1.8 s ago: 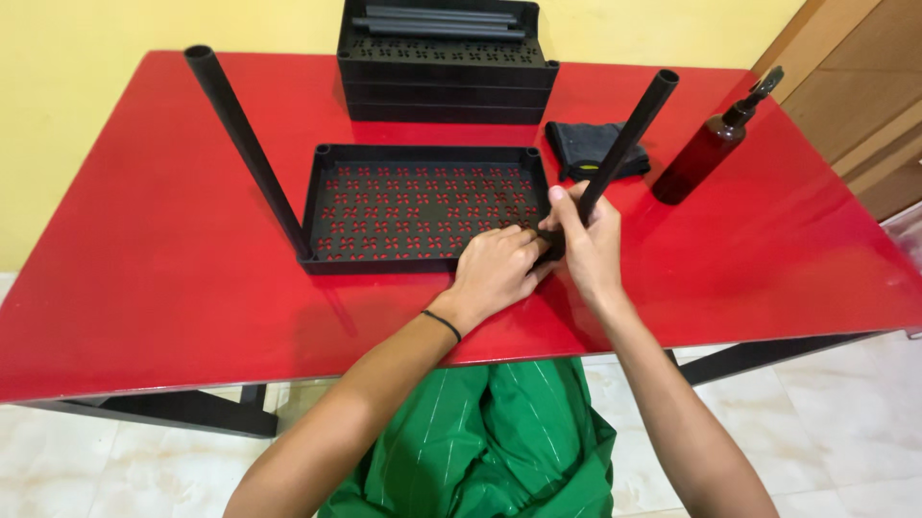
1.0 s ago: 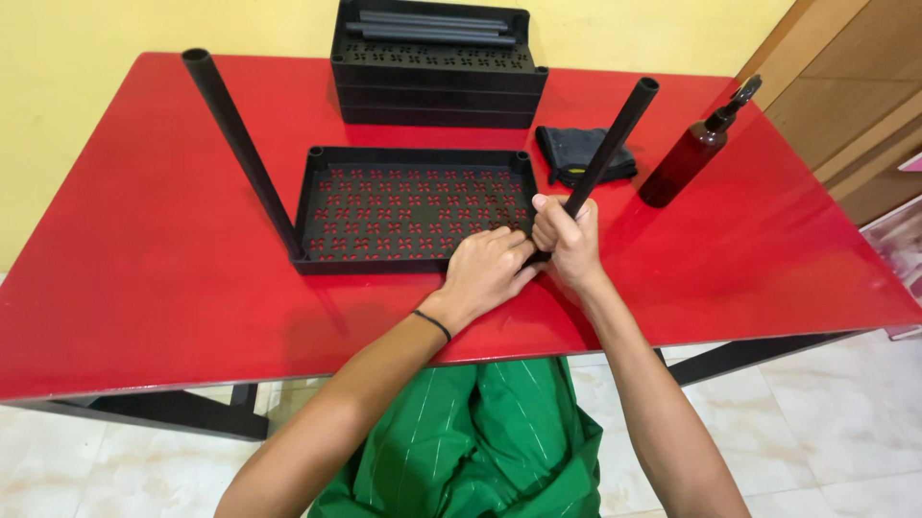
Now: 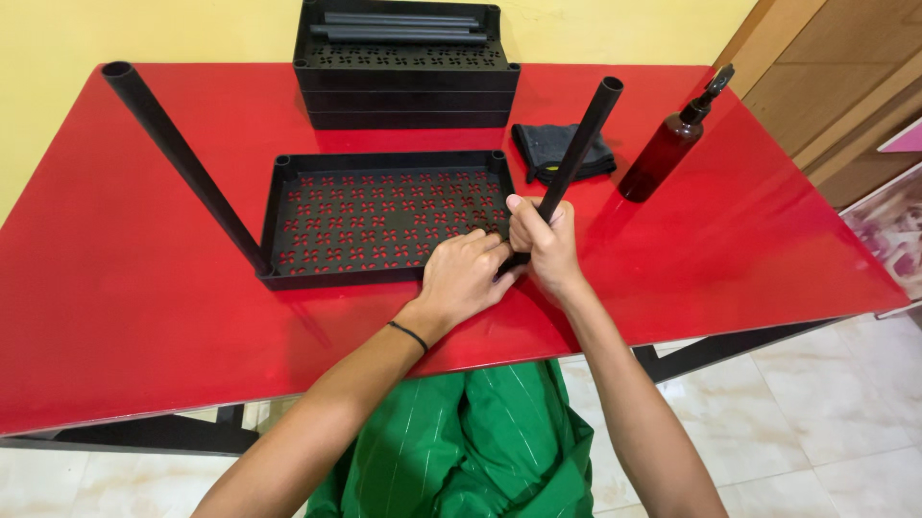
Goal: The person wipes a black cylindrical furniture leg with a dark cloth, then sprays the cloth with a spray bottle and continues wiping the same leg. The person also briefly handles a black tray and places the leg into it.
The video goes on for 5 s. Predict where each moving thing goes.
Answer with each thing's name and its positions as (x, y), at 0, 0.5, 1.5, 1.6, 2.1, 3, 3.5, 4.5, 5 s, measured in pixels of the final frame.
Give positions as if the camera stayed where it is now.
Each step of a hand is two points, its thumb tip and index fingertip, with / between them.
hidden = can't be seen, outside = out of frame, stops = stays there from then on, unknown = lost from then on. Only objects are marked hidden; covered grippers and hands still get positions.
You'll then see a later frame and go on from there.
black perforated tray: (386, 220) (390, 221) (394, 224) (394, 222) (400, 208) (379, 229) (355, 235) (396, 229) (382, 231)
black cylindrical leg: (571, 163) (570, 162) (565, 173) (566, 179) (554, 193) (316, 251) (216, 237) (239, 246) (239, 246)
left hand: (516, 275)/(501, 261) (517, 276)/(502, 263) (527, 281)/(501, 265) (530, 283)/(504, 266) (531, 290)/(486, 281) (349, 345)/(335, 269) (281, 329)/(225, 279) outside/(362, 479) outside
right hand: (515, 198)/(536, 233) (516, 200)/(536, 234) (585, 183)/(539, 203) (541, 163)/(530, 160) (510, 191)/(506, 223) (468, 250)/(477, 271) (445, 285)/(418, 260) (460, 220)/(471, 248) (444, 215)/(447, 244)

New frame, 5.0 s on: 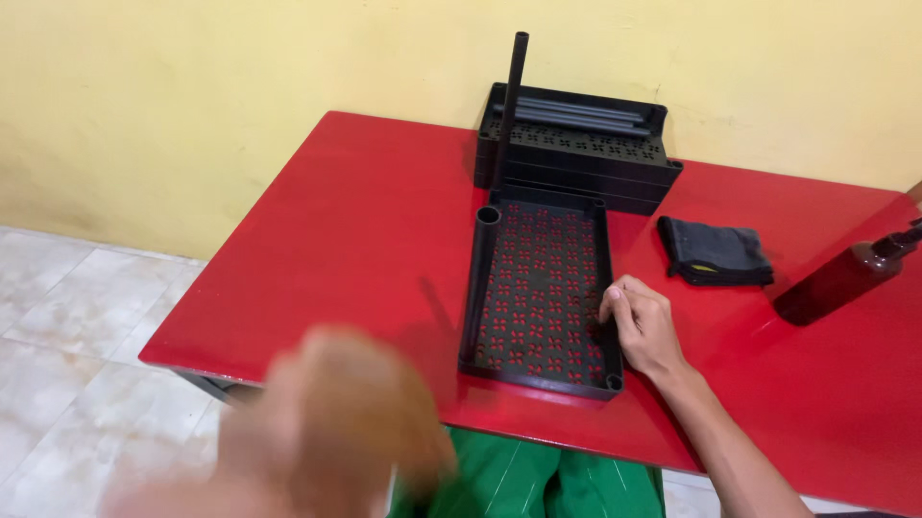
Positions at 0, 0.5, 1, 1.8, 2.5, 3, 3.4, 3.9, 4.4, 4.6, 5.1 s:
black perforated tray: (545, 292) (560, 283) (570, 296) stops
black cylindrical leg: hidden hidden hidden hidden (595, 147) (595, 143) (595, 147) (615, 131) (642, 240) (627, 271) (585, 292)
left hand: (333, 358)/(329, 311) (552, 184)/(552, 182) (604, 157)/(611, 129) (604, 158)/(590, 146) (608, 155)/(596, 139) (611, 158)/(595, 150) (614, 156)/(594, 135) (620, 145)/(610, 122) (652, 244)/(638, 240) (636, 278)/(631, 264) (592, 307)/(589, 283)
right hand: (616, 292)/(611, 319) (625, 264)/(624, 252) (613, 150)/(616, 138) (613, 144)/(619, 148) (611, 137)/(624, 157) (613, 141)/(623, 163) (618, 136)/(625, 139) (703, 181)/(710, 169) (746, 256)/(748, 247) (716, 263)/(717, 252) (653, 269)/(646, 265)

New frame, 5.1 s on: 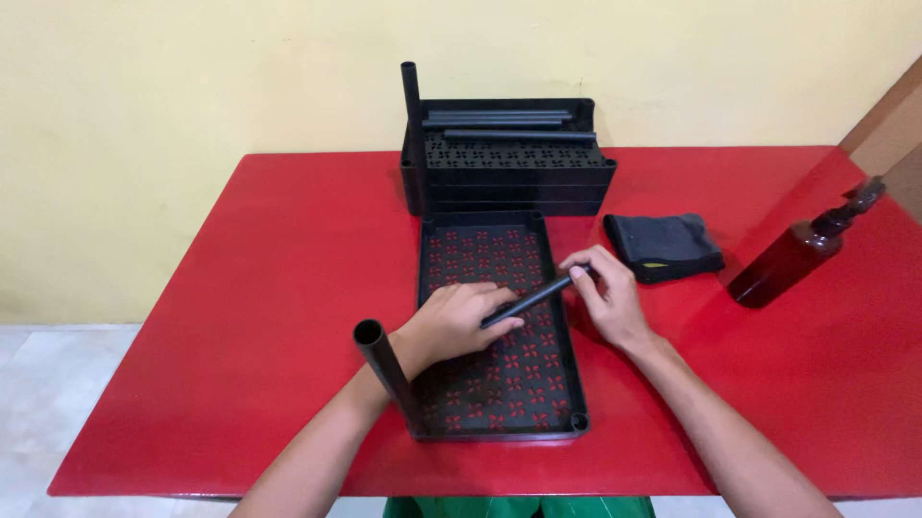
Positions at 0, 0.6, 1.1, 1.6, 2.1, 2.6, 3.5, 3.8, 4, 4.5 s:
black cylindrical leg: (511, 309) (513, 300) (513, 305) (517, 315) (508, 291) (496, 286) (534, 331) stops
dark folded cloth: (663, 246) (663, 246) (663, 246) (654, 249) (657, 243) (646, 245) (641, 246) (594, 252) (592, 261) (582, 257)
left hand: (518, 327)/(513, 300) (449, 324)/(458, 294) (484, 331)/(487, 283) (508, 317)/(498, 273) (492, 307)/(493, 279) (504, 279)/(481, 272) (606, 258)/(601, 241) (590, 238)/(606, 247) (587, 244)/(595, 244) (578, 247)/(585, 226)
right hand: (577, 271)/(570, 268) (578, 285)/(582, 289) (593, 270)/(576, 275) (659, 247)/(681, 225) (655, 249)/(686, 230) (654, 243)/(675, 229) (675, 227)/(684, 221) (606, 278)/(606, 243) (641, 267)/(642, 232) (772, 225)/(898, 223)

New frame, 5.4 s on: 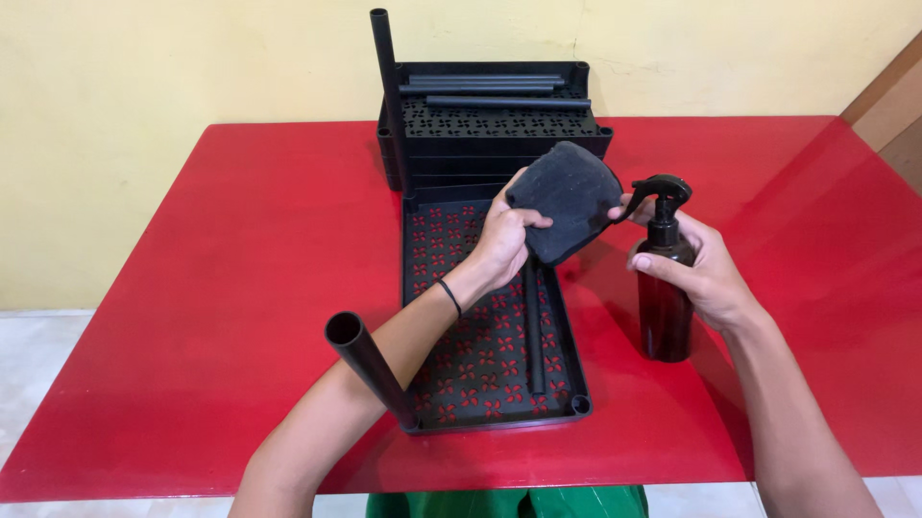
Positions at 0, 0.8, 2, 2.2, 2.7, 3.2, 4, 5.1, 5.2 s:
black cylindrical leg: (532, 314) (532, 314) (532, 314) (532, 314) (532, 314) (532, 314) (532, 314) (502, 271) (506, 273)
dark folded cloth: (566, 201) (562, 206) (568, 207) (575, 210) (572, 208) (587, 231) (595, 234) (629, 212) (629, 212)
brown spray bottle: (664, 283) (664, 286) (762, 223) (749, 215) stops
left hand: (546, 224)/(552, 169) (546, 179)/(550, 165) (570, 206)/(561, 175) (572, 210)/(564, 174) (563, 206)/(559, 172) (567, 236)/(578, 188) (532, 200)/(513, 178) (543, 221)/(524, 198) (550, 222)/(534, 206)
right hand: (636, 262)/(627, 202) (636, 258)/(624, 205) (753, 196)/(838, 157) (729, 191)/(842, 160) (751, 212)/(846, 206) (692, 204)/(625, 198) (642, 213)/(604, 206) (651, 206)/(632, 192) (650, 206)/(633, 192)

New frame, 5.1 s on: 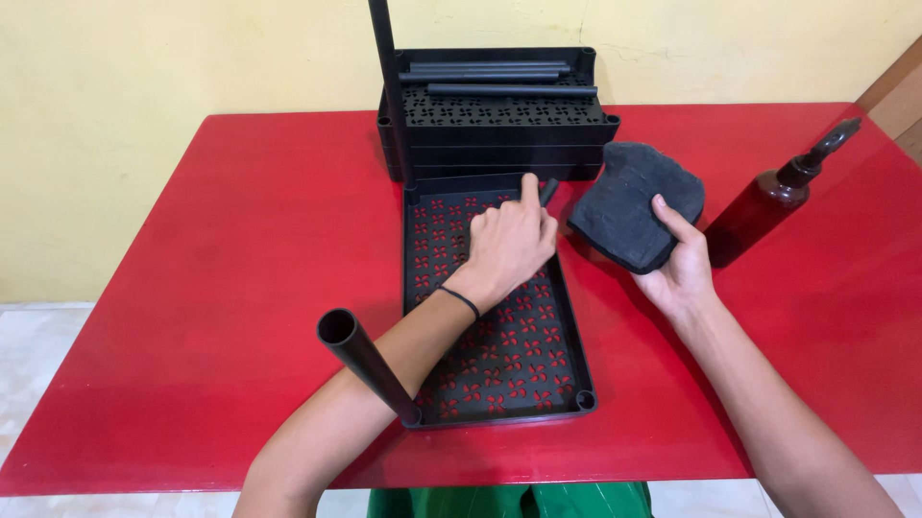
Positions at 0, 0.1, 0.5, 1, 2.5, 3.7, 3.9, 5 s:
black cylindrical leg: (504, 266) (509, 269) (537, 273) (560, 276) (544, 259) (544, 267) stops
dark folded cloth: (635, 206) (636, 206) (643, 207) (660, 198) (626, 205) (612, 220) (625, 204) (640, 210)
left hand: (547, 215)/(528, 191) (554, 216)/(537, 199) (569, 212)/(587, 216) (587, 232)/(602, 228) (581, 246)/(567, 226) (583, 224)/(584, 231) (586, 234)/(588, 227) (587, 230)/(606, 226)
right hand: (659, 199)/(639, 185) (658, 200)/(640, 184) (661, 198)/(638, 183) (657, 198)/(663, 184) (621, 225)/(624, 182) (604, 246)/(609, 208) (613, 229)/(628, 193) (637, 224)/(641, 194)

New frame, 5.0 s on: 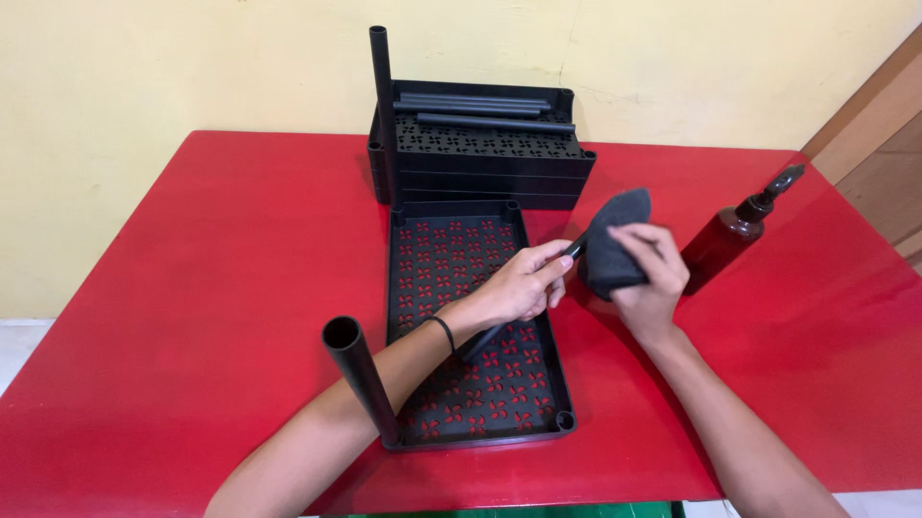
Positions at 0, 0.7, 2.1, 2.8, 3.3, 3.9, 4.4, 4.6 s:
left hand: (567, 260)/(584, 257) (571, 278)/(561, 268) (570, 271)/(578, 282) (562, 276)/(553, 270) (564, 269)/(561, 275) (564, 283)/(578, 275) (559, 278)/(555, 267) (563, 279)/(554, 268)
right hand: (612, 256)/(616, 229) (608, 260)/(615, 238) (600, 264)/(609, 243) (601, 262)/(612, 242) (610, 254)/(620, 232) (608, 250)/(622, 230) (595, 262)/(604, 240) (598, 259)/(609, 236)

